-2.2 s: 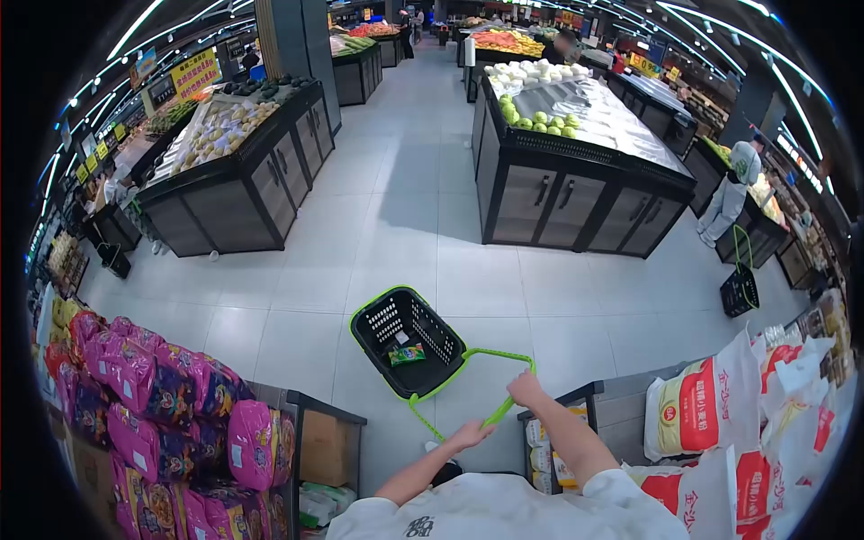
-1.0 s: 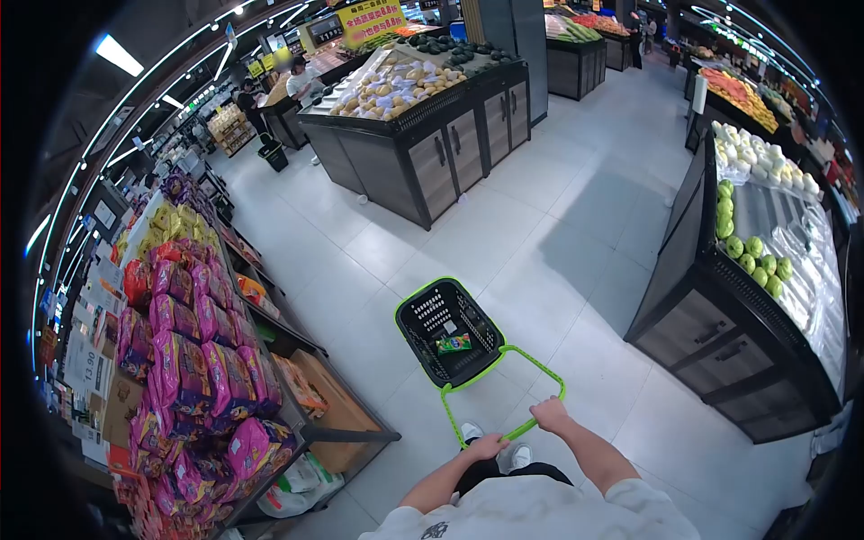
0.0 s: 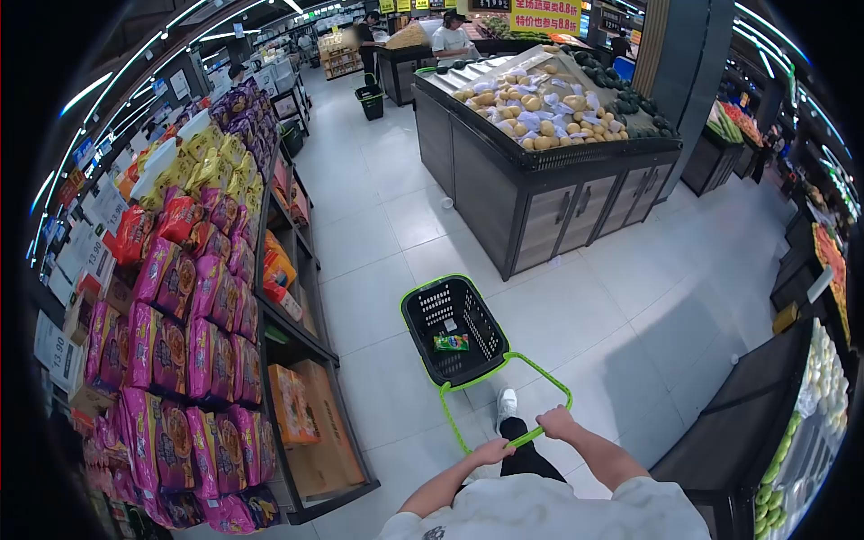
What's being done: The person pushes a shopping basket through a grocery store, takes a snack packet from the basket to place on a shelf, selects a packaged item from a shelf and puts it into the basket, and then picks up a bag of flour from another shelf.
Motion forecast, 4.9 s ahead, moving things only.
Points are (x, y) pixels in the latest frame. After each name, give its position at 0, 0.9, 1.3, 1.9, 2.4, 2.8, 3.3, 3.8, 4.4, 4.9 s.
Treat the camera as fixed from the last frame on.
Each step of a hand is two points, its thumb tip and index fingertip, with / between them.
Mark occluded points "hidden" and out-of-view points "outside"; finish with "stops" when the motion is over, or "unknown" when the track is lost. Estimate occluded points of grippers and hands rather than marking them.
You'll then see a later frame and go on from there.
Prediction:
black shopping basket with green handle: (455, 332) (425, 229) (387, 196) (365, 166) (363, 151) (351, 143) (330, 137) (322, 131) (326, 124) (320, 124)
left hand: (515, 449)/(510, 453) (478, 311)/(467, 322) (431, 244)/(424, 249) (398, 203)/(395, 209) (387, 182)/(381, 187) (370, 169)/(366, 174) (348, 157)/(345, 161) (339, 146)/(336, 149) (340, 139)/(338, 143) (340, 133)/(339, 140)
right hand: (548, 429)/(546, 427) (499, 297)/(498, 298) (440, 247)/(440, 248) (370, 99)/(365, 98) (374, 65)/(372, 60) (363, 67)/(361, 63) (331, 67)/(329, 64) (324, 74)/(323, 72) (345, 139)/(348, 139) (357, 126)/(358, 127)

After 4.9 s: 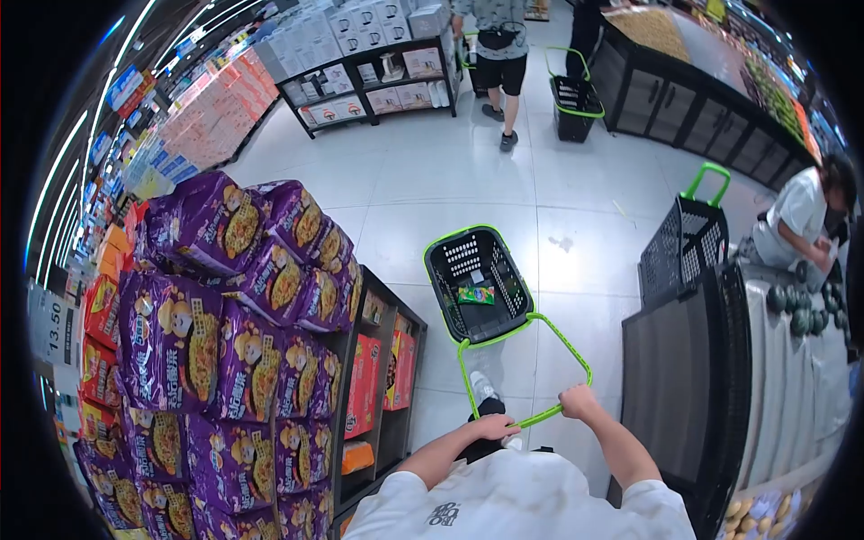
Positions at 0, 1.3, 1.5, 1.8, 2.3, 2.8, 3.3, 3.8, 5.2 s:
black shopping basket with green handle: (479, 286) (426, 164) (412, 159) (383, 153) (341, 148) (314, 142) (279, 159) (257, 174) (213, 184)
left hand: (520, 429)/(510, 431) (518, 188)/(516, 198) (506, 170)/(506, 181) (467, 156)/(468, 166) (413, 148)/(412, 156) (371, 138)/(371, 145) (325, 144)/(327, 150) (300, 160)/(301, 165) (238, 177)/(239, 180)
right hand: (568, 409)/(569, 406) (527, 157)/(528, 158) (514, 142)/(514, 144) (479, 132)/(479, 134) (420, 125)/(420, 126) (378, 121)/(378, 122) (335, 127)/(335, 128) (311, 143)/(311, 143) (248, 163)/(249, 163)

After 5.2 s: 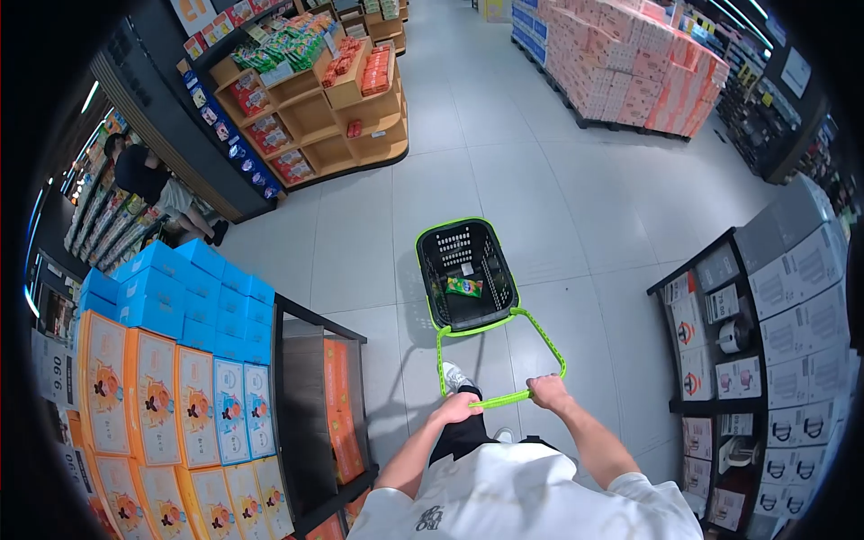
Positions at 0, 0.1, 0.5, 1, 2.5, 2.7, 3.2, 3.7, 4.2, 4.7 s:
black shopping basket with green handle: (467, 277) (457, 262) (438, 214) (435, 161) (394, 95) (392, 89) (400, 107) (426, 161) (446, 181) (424, 159)
green snack packet: (464, 286) (464, 286) (464, 286) (464, 286) (464, 286) (464, 286) (464, 286) (418, 159) (425, 171) (415, 165)
left hand: (482, 411)/(478, 406) (478, 390)/(475, 386) (458, 332)/(456, 331) (431, 257)/(429, 257) (364, 122)/(351, 124) (371, 114)/(370, 120) (357, 129)/(358, 133) (358, 174)/(360, 183) (364, 196)/(369, 205) (361, 173)/(364, 181)
right hand: (534, 393)/(535, 390) (530, 372)/(531, 370) (508, 318)/(512, 316) (480, 247)/(482, 246) (387, 129)/(393, 133) (374, 125)/(377, 128) (410, 125)/(413, 128) (424, 161)/(428, 161) (425, 179)/(433, 176) (426, 164)/(428, 168)

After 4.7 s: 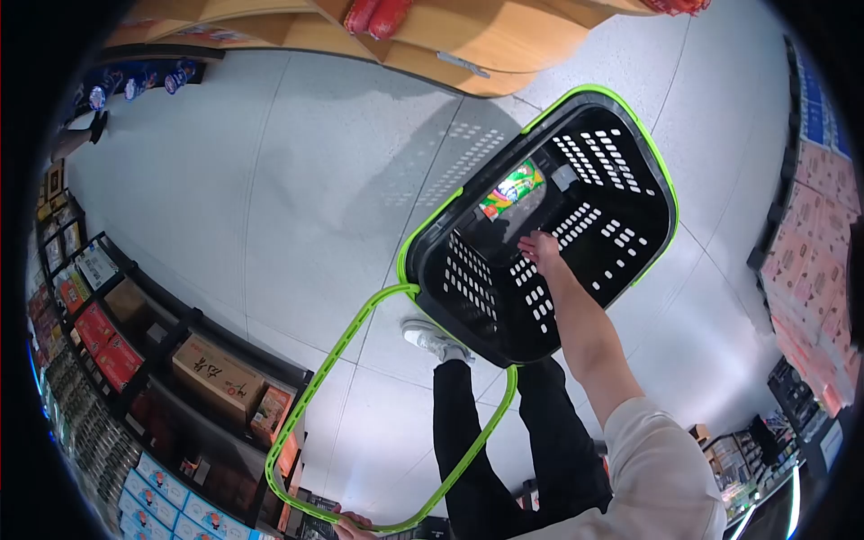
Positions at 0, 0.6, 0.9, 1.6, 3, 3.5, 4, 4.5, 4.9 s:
black shopping basket with green handle: (537, 227) (542, 236) (568, 246) (516, 504) (117, 400) (96, 354) (100, 349) hidden (153, 459)
green snack packet: (512, 189) (518, 193) (568, 228) (711, 370) hidden hidden hidden hidden hidden
left hand: (335, 518)/(338, 509) (367, 525)/(351, 529) outside (198, 536)/(208, 538) (109, 421)/(101, 408) (106, 430)/(98, 418) (126, 432)/(118, 417) (126, 438)/(120, 422) (156, 470)/(149, 458)
right hand: (531, 232)/(529, 231) (501, 211)/(505, 211) (587, 232)/(588, 231) (733, 395)/(739, 385) unknown

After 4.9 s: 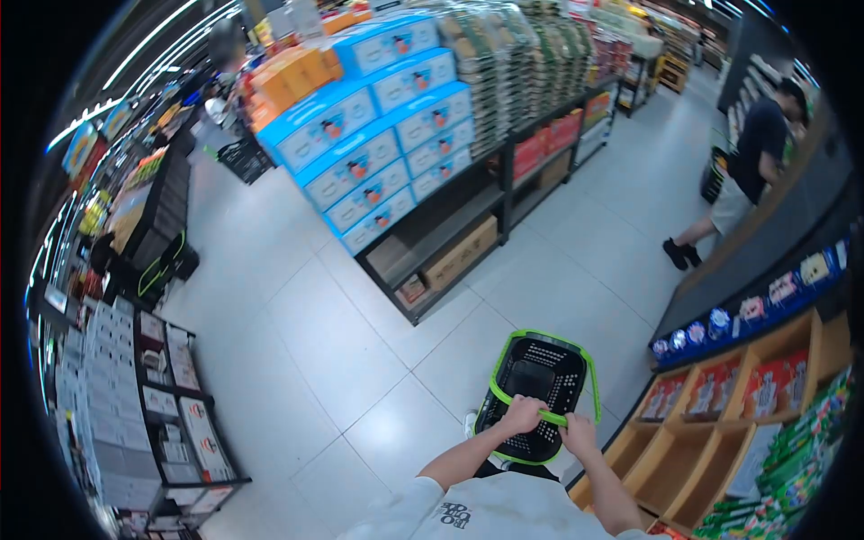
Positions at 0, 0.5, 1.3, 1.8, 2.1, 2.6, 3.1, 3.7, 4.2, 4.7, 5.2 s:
black shopping basket with green handle: (537, 391) (506, 398) (518, 423) (434, 437) (386, 431) (346, 399) (334, 400) (298, 431) (268, 444) (241, 392) (228, 395)
left hand: (540, 416)/(545, 411) (514, 399)/(518, 391) (538, 474)/(535, 464) (505, 474)/(482, 457) (475, 456)/(467, 448) (457, 452)/(450, 461) (433, 474)/(424, 469) (363, 505)/(353, 502) (316, 495)/(306, 492) (290, 463)/(285, 460) (296, 447)/(293, 447)
right hand: (560, 432)/(567, 419) (535, 419)/(549, 416) (536, 403)/(540, 412) (486, 406)/(488, 417) (474, 418)/(469, 429) (460, 355)/(461, 359) (451, 386)/(439, 379) (399, 443)/(402, 437) (340, 474)/(343, 463) (299, 444)/(303, 436) (302, 414)/(302, 407)

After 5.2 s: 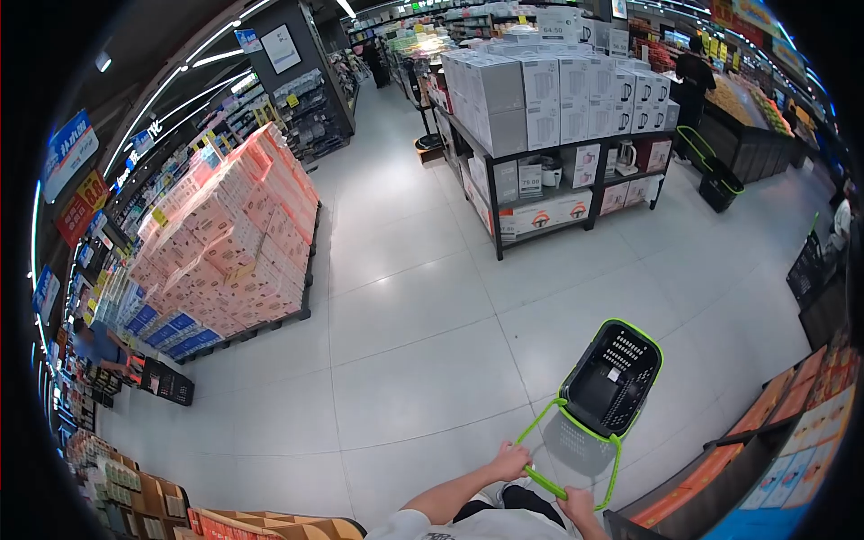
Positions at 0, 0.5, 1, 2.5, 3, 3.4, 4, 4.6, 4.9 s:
black shopping basket with green handle: (612, 379) (525, 391) (473, 407) (453, 265) (436, 223) (436, 190) (408, 164) (391, 144) (388, 134)
left hand: (524, 476)/(526, 468) (502, 511)/(500, 502) (492, 524)/(491, 517) (474, 358)/(470, 358) (453, 297)/(449, 302) (445, 250)/(441, 257) (425, 202)/(423, 210) (397, 173)/(397, 176) (389, 158)/(388, 161)
right hand: (558, 498)/(566, 497) (546, 512)/(554, 507) (536, 516)/(542, 507) (513, 340)/(516, 338) (490, 281)/(489, 281) (477, 232)/(477, 234) (449, 190)/(449, 192) (418, 162)/(418, 164) (409, 151)/(410, 152)

